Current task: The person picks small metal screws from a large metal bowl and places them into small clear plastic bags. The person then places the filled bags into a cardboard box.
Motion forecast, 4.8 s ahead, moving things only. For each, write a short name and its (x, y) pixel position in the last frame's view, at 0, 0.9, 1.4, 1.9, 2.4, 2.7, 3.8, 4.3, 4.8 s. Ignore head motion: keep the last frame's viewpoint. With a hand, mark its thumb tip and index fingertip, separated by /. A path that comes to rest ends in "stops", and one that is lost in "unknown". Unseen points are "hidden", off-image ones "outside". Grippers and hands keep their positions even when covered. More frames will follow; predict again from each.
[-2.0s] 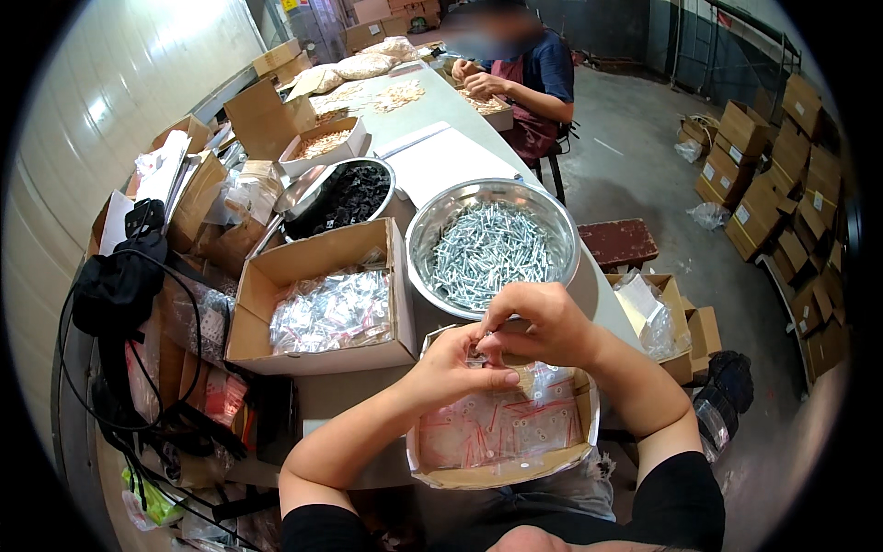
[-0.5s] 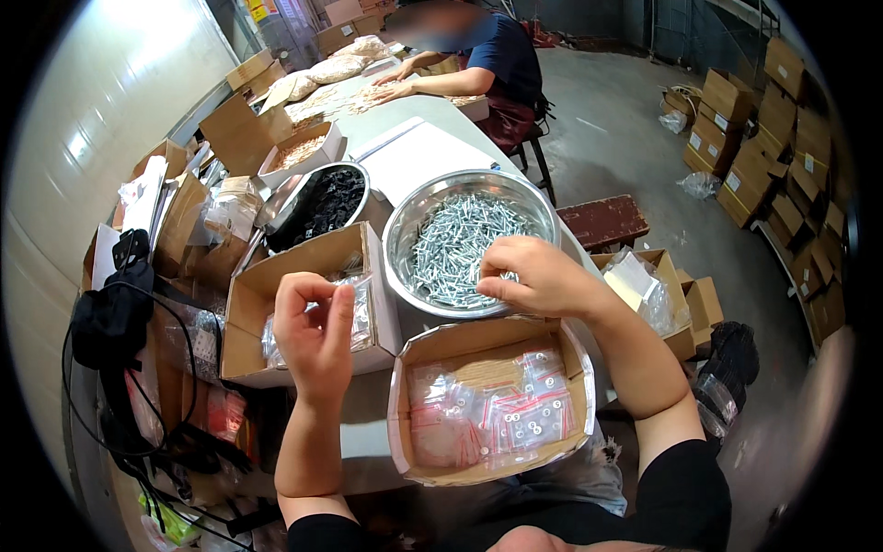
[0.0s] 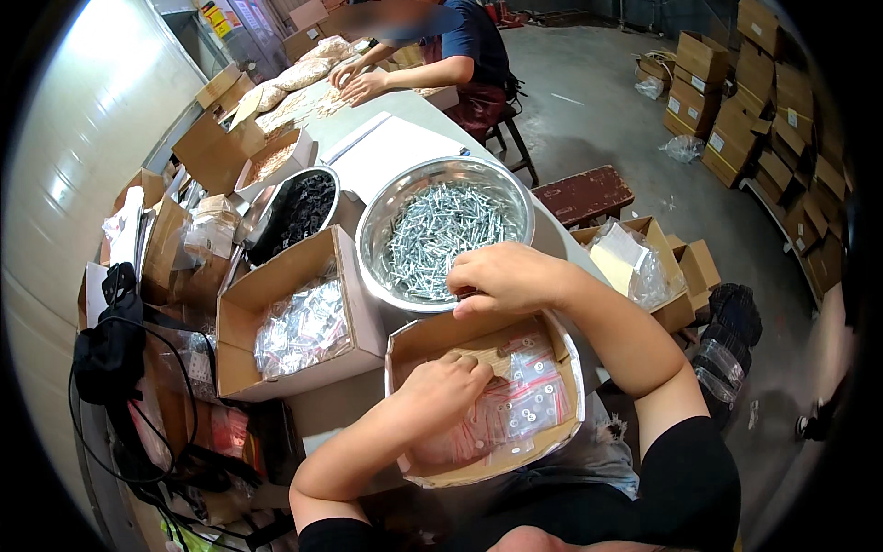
small clear zip bag: hidden (468, 353) (479, 362) (480, 356) (476, 362) (473, 361) (432, 334) (440, 330) (426, 341)
left hand: (475, 391)/(475, 380) (460, 342)/(451, 342) (475, 349)/(468, 343) (476, 349)/(470, 352) (500, 380)/(483, 365) (489, 372)/(471, 365) (472, 341)/(476, 326) (452, 316)/(458, 326) (411, 304)/(434, 320)
right hand: (460, 312)/(468, 294) (461, 269)/(448, 259) (458, 282)/(454, 269) (460, 275)/(453, 265) (461, 283)/(454, 269) (459, 282)/(453, 270) (449, 346)/(437, 339) (488, 334)/(484, 322) (513, 343)/(511, 334)

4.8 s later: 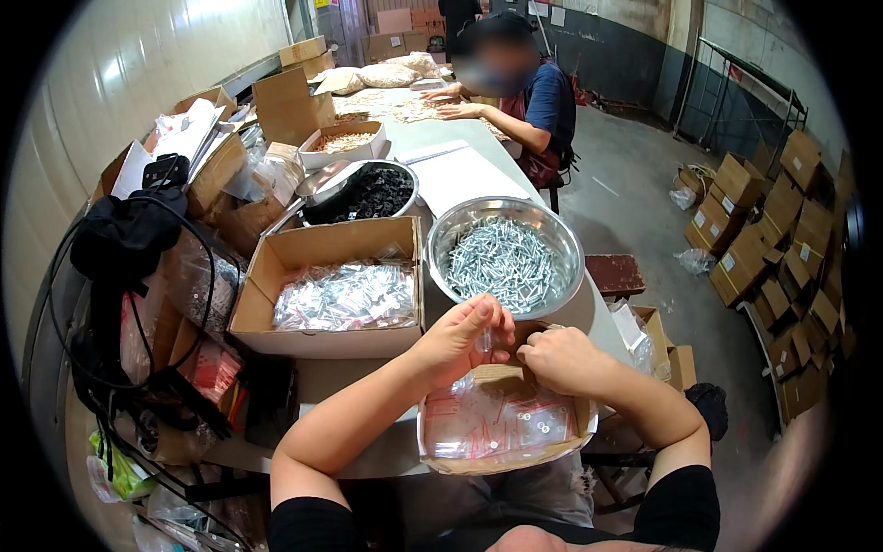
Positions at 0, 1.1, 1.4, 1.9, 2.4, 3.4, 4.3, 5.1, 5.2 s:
small clear zip bag: (484, 338) (506, 317) (504, 333) hidden hidden hidden hidden hidden hidden
small clear zip bag: hidden hidden hidden hidden hidden (517, 377) (505, 346) (493, 348) (492, 350)
bunch of small metal screws: hidden hidden hidden hidden hidden (525, 280) (524, 296) (513, 327) (512, 329)
left hand: (487, 302)/(494, 323) (502, 319)/(501, 307) (496, 325)/(493, 329) (430, 269)/(423, 269) (490, 425)/(512, 414) (510, 364)/(505, 360) (502, 335)/(505, 332) (504, 358)/(505, 349) (508, 356)/(508, 347)
right hand: (536, 369)/(535, 362) (517, 319)/(520, 310) (513, 329)/(511, 318) (516, 292)/(520, 279) (501, 333)/(504, 316) (521, 275)/(509, 266) (523, 286)/(514, 280) (521, 318)/(507, 313) (519, 321)/(505, 316)

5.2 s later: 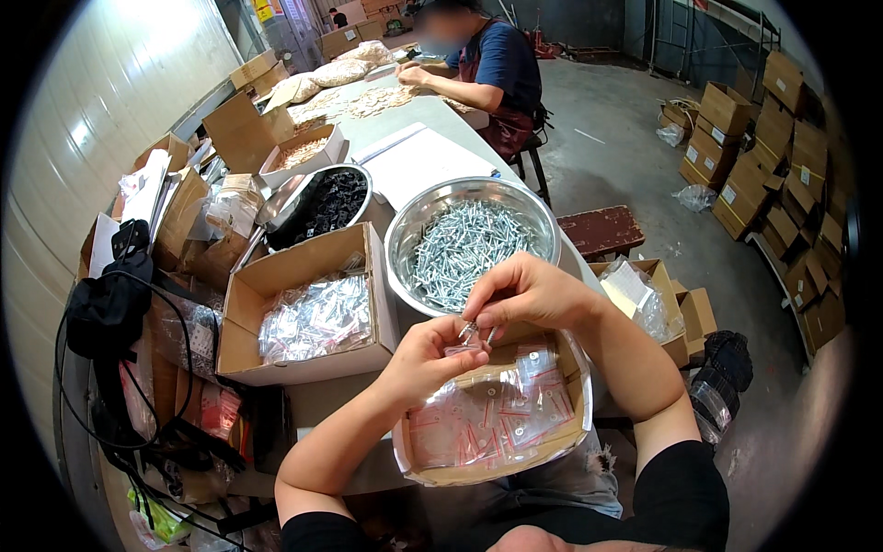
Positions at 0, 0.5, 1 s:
bunch of small metal screws: (476, 331) (478, 319) (468, 347)
right hand: (481, 322)/(466, 318) (482, 310)/(468, 303) (477, 343)/(464, 334)

